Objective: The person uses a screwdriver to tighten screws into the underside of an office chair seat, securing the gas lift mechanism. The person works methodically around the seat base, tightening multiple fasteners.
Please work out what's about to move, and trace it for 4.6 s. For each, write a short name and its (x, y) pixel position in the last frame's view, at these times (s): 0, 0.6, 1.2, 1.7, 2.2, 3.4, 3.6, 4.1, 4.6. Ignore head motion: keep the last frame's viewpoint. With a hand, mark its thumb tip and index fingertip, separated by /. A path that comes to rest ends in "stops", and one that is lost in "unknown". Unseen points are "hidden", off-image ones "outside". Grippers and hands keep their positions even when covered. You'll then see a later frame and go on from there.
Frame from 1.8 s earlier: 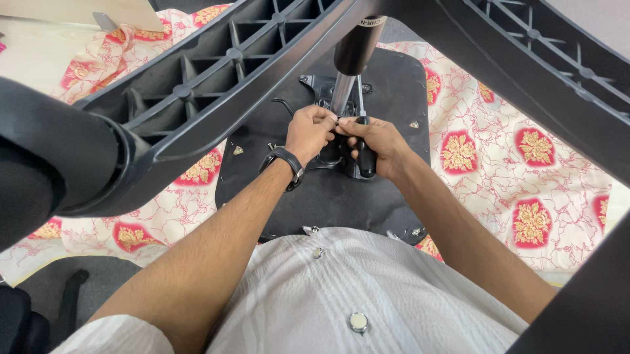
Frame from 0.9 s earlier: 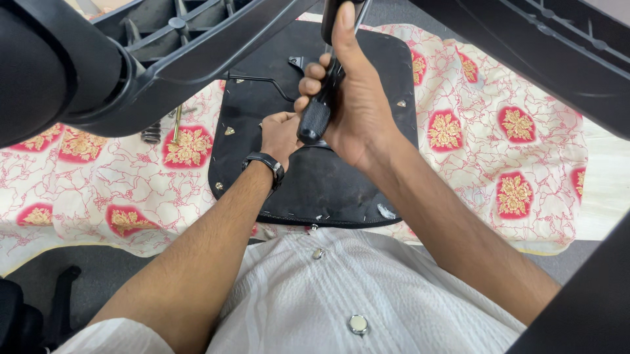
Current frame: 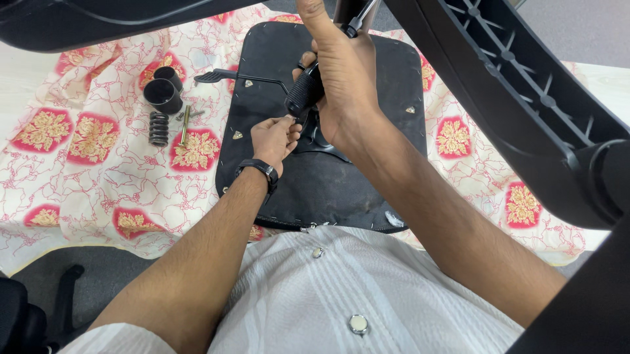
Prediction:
black-handled screwdriver: (315, 79) (295, 78) (268, 143) (280, 149) (310, 153) (388, 179) (397, 181) (408, 177) (411, 173)
black star-shaped chair base: (433, 25) (424, 22) (428, 22) (428, 22) (428, 22) (284, 2) (295, 8) (313, 23) (313, 31)
left hand: (290, 117)/(294, 121) (281, 120)/(286, 122) (194, 128)/(198, 127) (188, 129)/(189, 127) (195, 103)/(192, 104) (430, 15)/(442, 61) (448, 8)/(455, 49) (471, 1)/(482, 24) outside/(477, 32)
right hand: outside/(317, 41) (297, 4)/(303, 42) (248, 118)/(255, 132) (260, 124)/(266, 138) (298, 123)/(296, 143) (375, 156)/(376, 163) (383, 157)/(384, 163) (394, 152)/(394, 158) (395, 150)/(394, 158)

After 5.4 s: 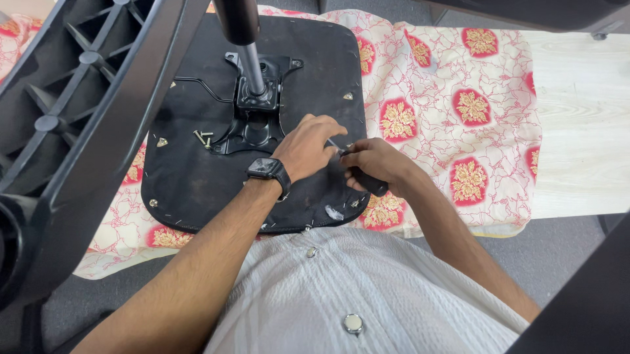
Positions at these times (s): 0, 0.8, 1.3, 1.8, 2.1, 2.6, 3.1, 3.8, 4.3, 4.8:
black-handled screwdriver: (360, 173) (357, 152) (371, 139) (381, 163) (392, 169) (393, 169) (393, 169) (390, 180) (393, 178) (404, 190)
small metal screw: hidden hidden hidden (350, 204) (358, 205) (361, 205) (363, 203) (388, 217) (392, 220) (384, 217)
left hand: (334, 148)/(343, 132) (329, 165)/(328, 161) (320, 171)/(323, 155) (346, 204)/(351, 192) (354, 205)/(356, 202) (359, 212)/(359, 203) (359, 211)/(357, 202) (377, 205)/(371, 193) (378, 207)/(383, 192) (399, 207)/(394, 193)
right hand: (343, 160)/(343, 163) (363, 146)/(367, 147) (356, 141)/(382, 133) (372, 170)/(386, 153) (381, 180)/(392, 162) (386, 181)/(393, 163) (377, 167)/(398, 163) (403, 193)/(394, 180) (403, 189)/(406, 177) (400, 174)/(420, 191)

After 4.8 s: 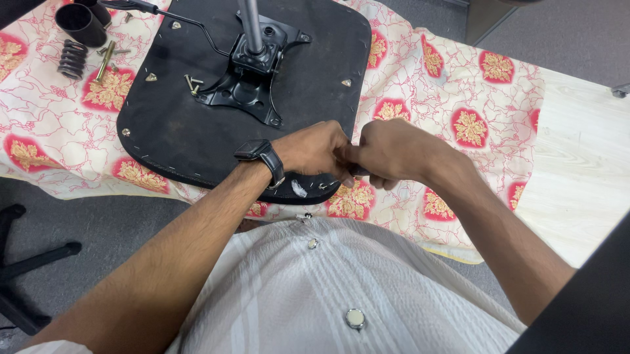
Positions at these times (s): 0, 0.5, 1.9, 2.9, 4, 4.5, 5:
black-handled screwdriver: (354, 167) (346, 167) (334, 158) (344, 152) (349, 143) (348, 150) (350, 150)
left hand: (347, 185)/(348, 172) (309, 181)/(323, 171) (326, 185)/(317, 180) (322, 182)/(319, 179) (323, 184)/(319, 180) (323, 182)/(315, 182) (326, 181)/(320, 179)
right hand: (348, 144)/(367, 170) (346, 162)/(374, 158) (334, 157)/(342, 148) (344, 153)/(349, 143) (346, 143)/(358, 147) (346, 133)/(369, 154) (351, 152)/(352, 149)

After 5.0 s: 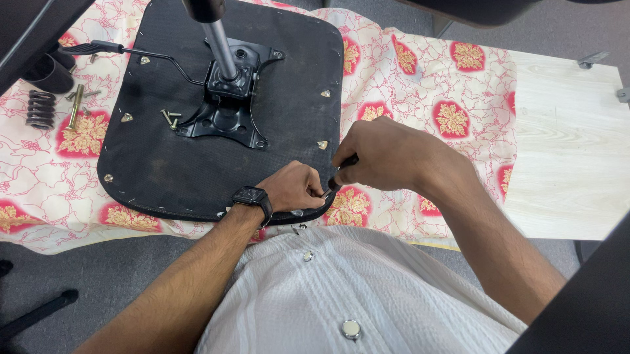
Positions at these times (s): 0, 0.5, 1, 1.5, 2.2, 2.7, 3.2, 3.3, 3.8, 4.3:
right hand: (343, 174)/(343, 170) (357, 176)/(350, 175) (342, 171)/(362, 174) (341, 163)/(362, 171) (331, 174)/(341, 175) (352, 178)/(334, 172) (349, 187)/(346, 174) (353, 186)/(341, 171) (337, 173)/(348, 172) (336, 158)/(357, 167)

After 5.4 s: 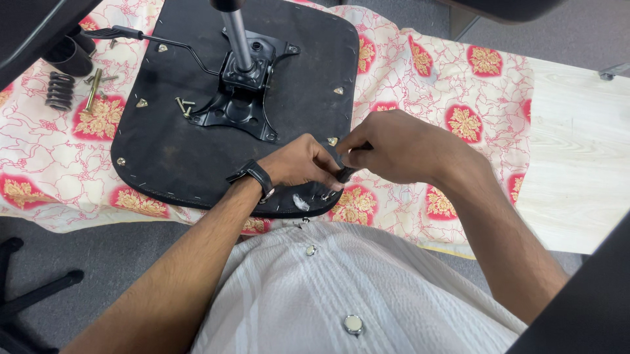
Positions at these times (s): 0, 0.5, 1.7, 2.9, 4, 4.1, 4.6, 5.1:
black-handled screwdriver: (350, 165) (351, 159) (353, 164) (356, 163) stops
left hand: (336, 189)/(339, 177) (338, 189)/(340, 168) (345, 188)/(351, 167) (346, 193)/(350, 174) (350, 187)/(357, 167) (350, 187)/(356, 167) (345, 189)/(346, 169) (347, 190)/(348, 169)
right hand: (347, 159)/(337, 147) (358, 161)/(346, 150) (352, 151)/(364, 151) (355, 165)/(355, 150) (361, 164)/(358, 150) (359, 158)/(361, 148) (356, 150)/(367, 144) (360, 150)/(371, 148)

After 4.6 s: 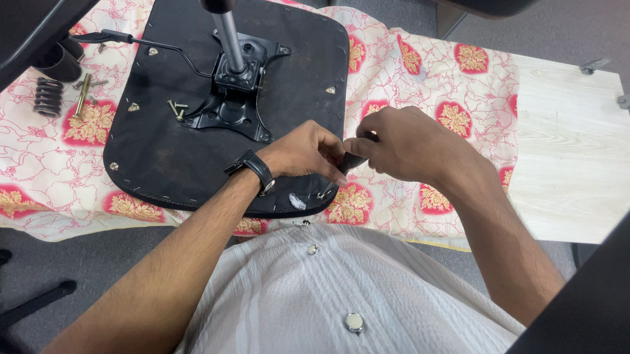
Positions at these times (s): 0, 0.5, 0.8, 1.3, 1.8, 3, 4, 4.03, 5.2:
right hand: (350, 146)/(362, 141) (354, 146)/(365, 144) (356, 157)/(352, 147) (355, 156)/(356, 146) (344, 153)/(344, 141) (349, 145)/(352, 143) (354, 146)/(357, 143) (355, 149)/(356, 143) (353, 149)/(348, 137)

